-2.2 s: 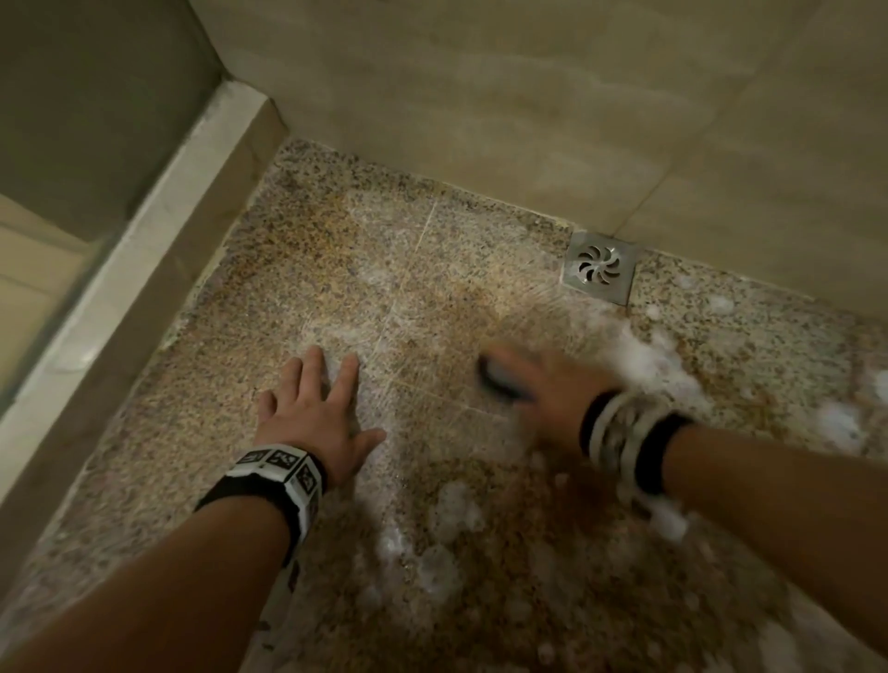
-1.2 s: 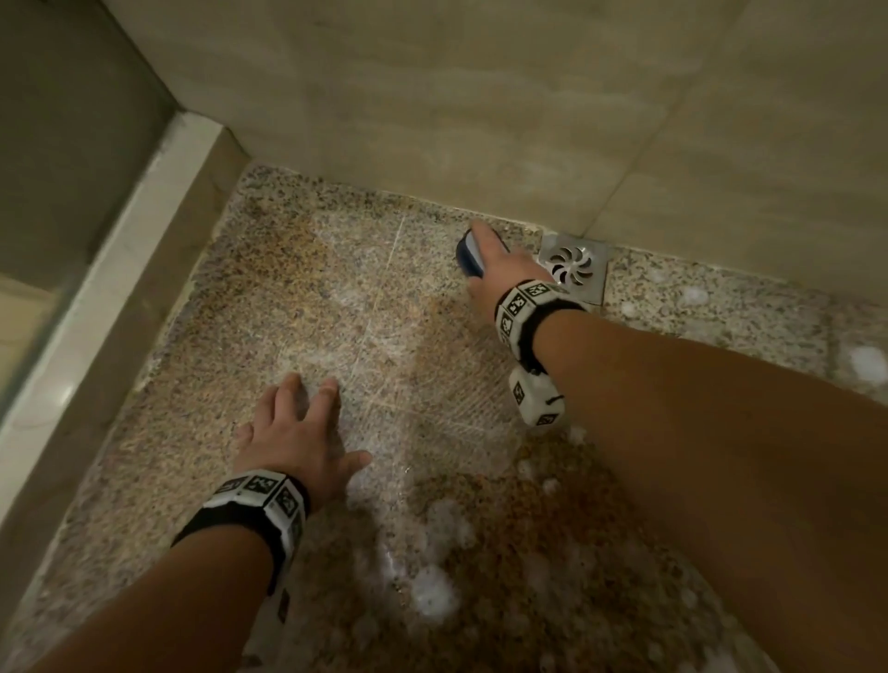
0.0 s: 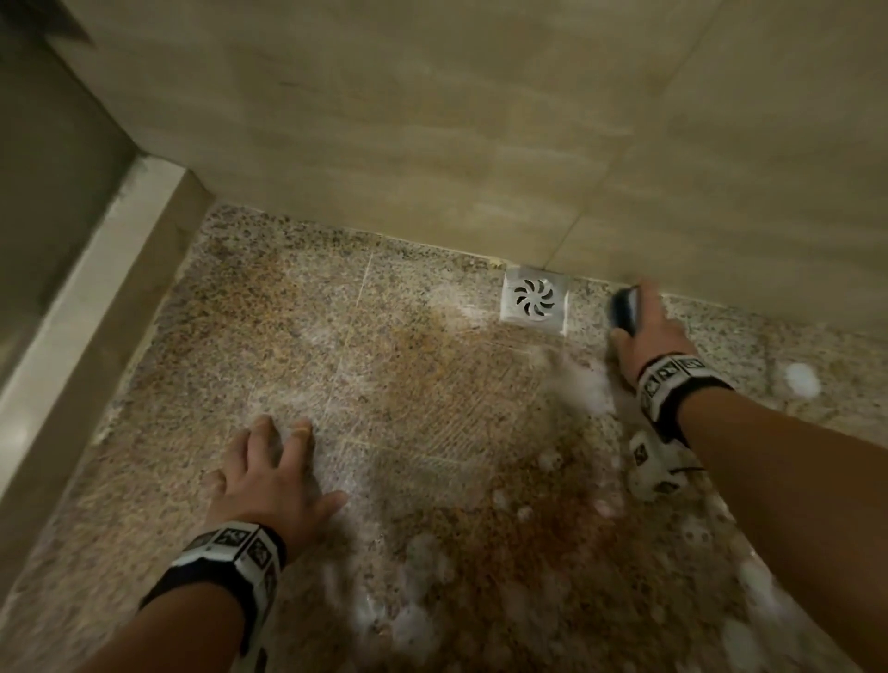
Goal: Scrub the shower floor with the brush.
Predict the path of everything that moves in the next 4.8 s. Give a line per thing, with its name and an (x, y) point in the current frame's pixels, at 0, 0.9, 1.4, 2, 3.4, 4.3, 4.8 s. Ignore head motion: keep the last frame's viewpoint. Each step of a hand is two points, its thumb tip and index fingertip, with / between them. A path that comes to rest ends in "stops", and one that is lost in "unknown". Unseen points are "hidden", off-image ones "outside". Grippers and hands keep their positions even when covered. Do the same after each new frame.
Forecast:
dark blue and gray scrub brush: (627, 312) (460, 261) (458, 262) (409, 296) (414, 254) (310, 231) (341, 235)
left hand: (348, 484)/(300, 415) (347, 487)/(301, 417) (347, 487)/(300, 418) (343, 488)/(302, 419) (342, 488)/(301, 415) (334, 489)/(300, 419) (331, 482)/(297, 417)
right hand: (616, 327)/(640, 275) (459, 280)/(483, 256) (455, 281)/(482, 259) (408, 317)/(432, 282) (437, 269)/(431, 237) (328, 248)/(330, 210) (357, 252)/(358, 211)

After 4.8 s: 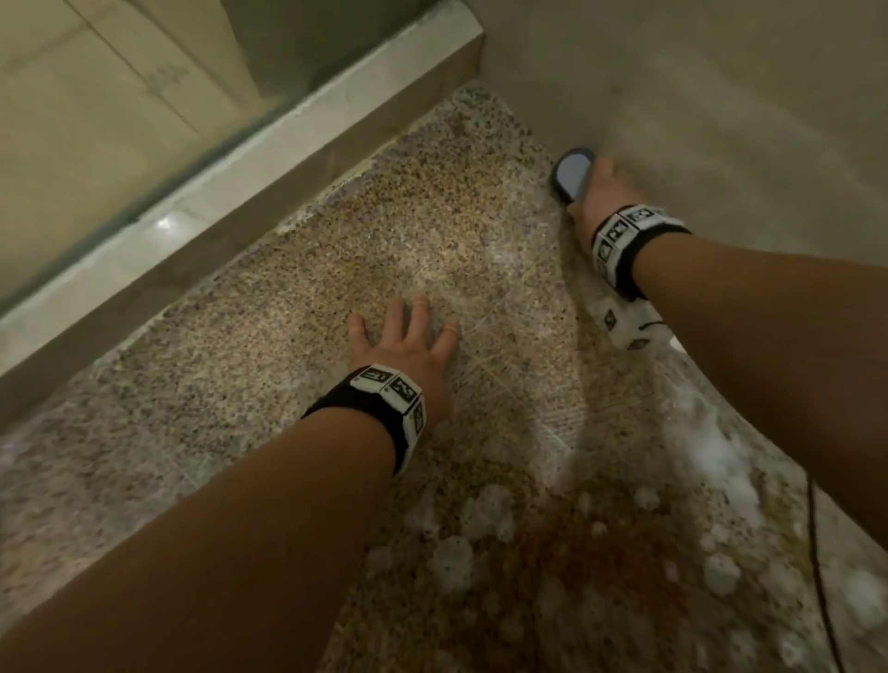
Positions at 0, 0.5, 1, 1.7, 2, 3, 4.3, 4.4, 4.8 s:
dark blue and gray scrub brush: (574, 176) (565, 170) (605, 207) (589, 351) (597, 345) (515, 350) (364, 473) (405, 470) (397, 491)
left hand: (453, 391)/(452, 317) (451, 395)/(453, 319) (453, 400)/(454, 321) (464, 400)/(455, 320) (457, 404)/(453, 327) (309, 385)/(345, 283) (311, 388)/(344, 282) (316, 387)/(343, 283) (333, 431)/(366, 326)
right hand: (580, 201)/(605, 163) (571, 193)/(600, 157) (603, 227)/(641, 203) (577, 364)/(605, 314) (577, 358)/(622, 318) (498, 366)/(540, 315) (352, 497)/(366, 426) (397, 487)/(414, 417) (384, 514)/(404, 442)

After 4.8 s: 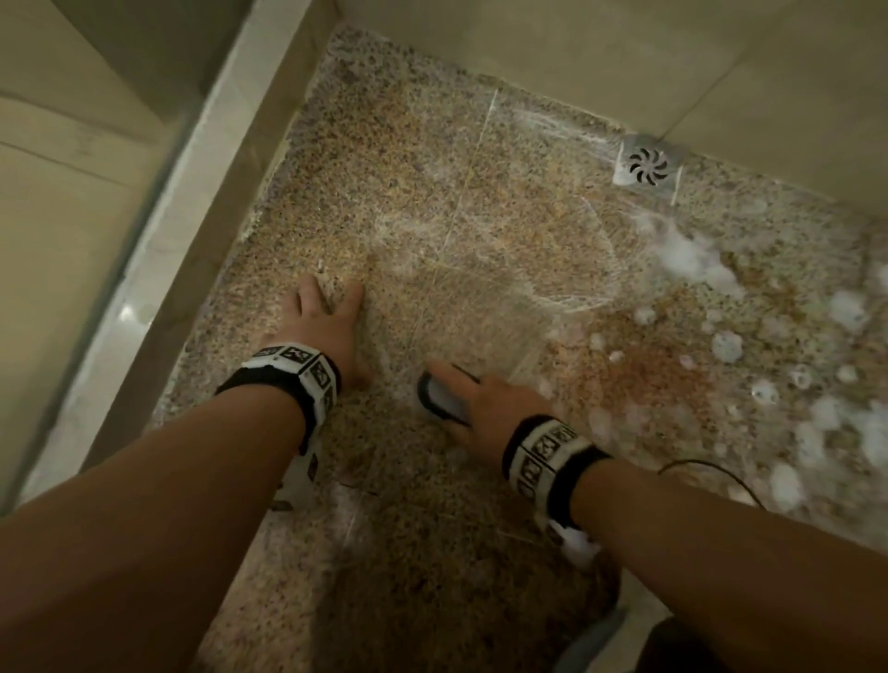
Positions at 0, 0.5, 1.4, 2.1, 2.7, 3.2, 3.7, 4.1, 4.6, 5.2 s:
dark blue and gray scrub brush: (444, 395) (462, 358) (575, 281) (495, 255) (368, 320) (364, 303) (346, 565) (412, 397) (394, 466) (361, 619)
left hand: (371, 377)/(355, 283) (366, 378)/(350, 272) (367, 376)/(350, 271) (361, 375)/(357, 273) (315, 521)/(271, 441) (299, 644)/(248, 580) (256, 650)/(249, 568) (258, 663)/(242, 579) (256, 659)/(232, 579) (248, 668)/(219, 589)
right hand: (442, 417)/(431, 357) (458, 380)/(458, 317) (564, 297)/(600, 239) (488, 280)/(502, 213) (378, 344)/(345, 277) (371, 334)/(349, 261) (371, 580)/(304, 542) (414, 424)/(398, 350) (408, 485)/(365, 422) (383, 625)/(306, 609)

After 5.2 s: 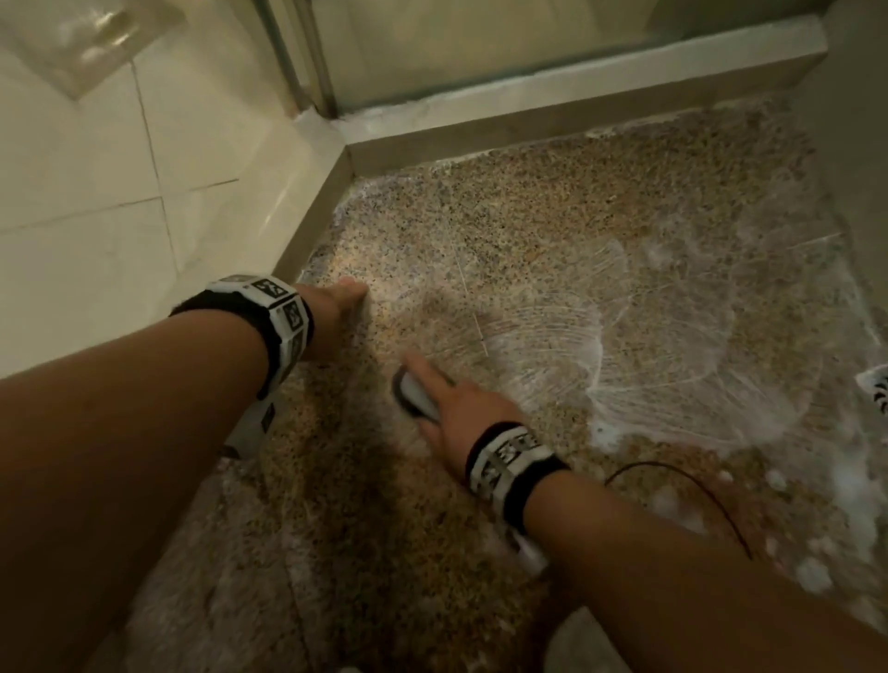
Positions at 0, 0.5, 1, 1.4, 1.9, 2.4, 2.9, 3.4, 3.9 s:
dark blue and gray scrub brush: (418, 394) (334, 415) (347, 328) (339, 366) (269, 422) (237, 469) (237, 442) (258, 416) (486, 309)
left hand: (332, 337)/(360, 284) (302, 295)/(301, 300) (261, 312)/(224, 351) (260, 310)/(230, 357) (261, 314)/(228, 353) (245, 347)/(230, 283) (240, 332)/(231, 279) (227, 321)/(232, 280) (302, 299)/(259, 230)
right hand: (418, 417)/(406, 346) (347, 438)/(310, 383) (354, 352)/(355, 286) (349, 382)/(360, 349) (295, 427)/(288, 396) (257, 476)/(254, 443) (258, 454)/(257, 416) (274, 441)/(279, 394) (467, 334)/(515, 300)

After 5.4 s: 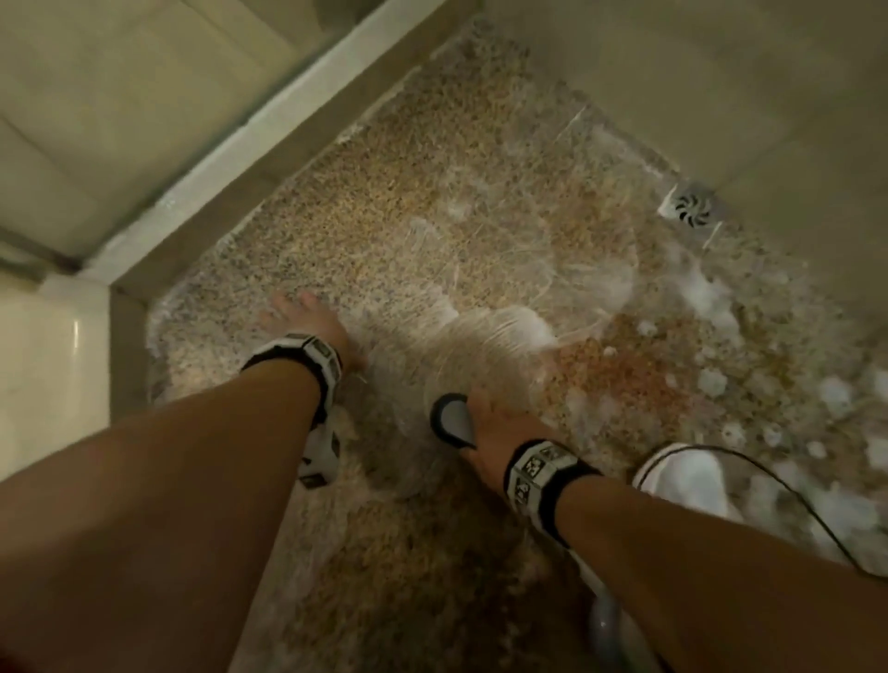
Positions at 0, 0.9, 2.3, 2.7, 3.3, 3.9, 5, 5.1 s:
dark blue and gray scrub brush: (454, 420) (513, 352) (581, 229) (545, 250) (563, 239) (558, 212) (582, 177) (601, 171)
left hand: (358, 354)/(293, 295) (405, 314)/(308, 259) (403, 313)/(310, 255) (405, 314)/(310, 254) (403, 314)/(307, 251) (404, 311)/(305, 247) (410, 306)/(308, 240) (409, 304)/(306, 239)
right hand: (464, 443)/(468, 392) (514, 371)/(528, 327) (564, 248)/(607, 216) (538, 268)/(571, 231) (556, 256)/(586, 225) (553, 228)/(582, 197) (573, 194)/(604, 166) (588, 190)/(622, 169)

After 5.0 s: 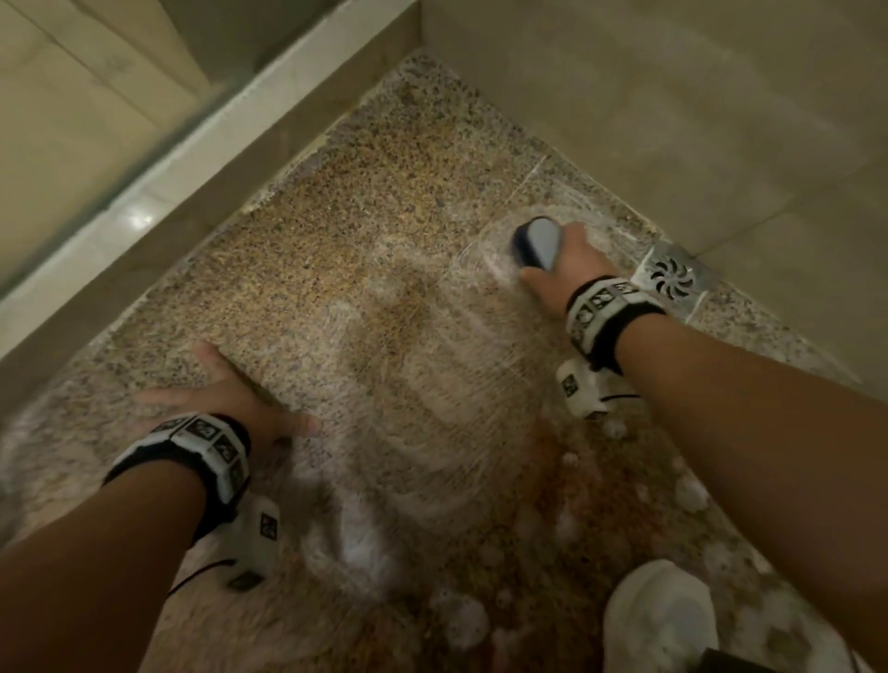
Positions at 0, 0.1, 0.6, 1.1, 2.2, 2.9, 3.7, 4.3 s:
dark blue and gray scrub brush: (538, 246) (561, 239) (552, 234) (612, 230) (651, 232) (644, 258) (606, 283) (589, 326)
left hand: (320, 419)/(197, 340) (320, 416)/(194, 338) (326, 402)/(194, 337) (386, 357)/(290, 289) (396, 350)/(288, 280) stops
right hand: (526, 268)/(565, 231) (545, 262)/(586, 235) (540, 254)/(585, 221) (596, 241)/(651, 215) (636, 249)/(674, 235) (624, 274)/(667, 258) (595, 302)/(627, 274) (577, 342)/(606, 313)

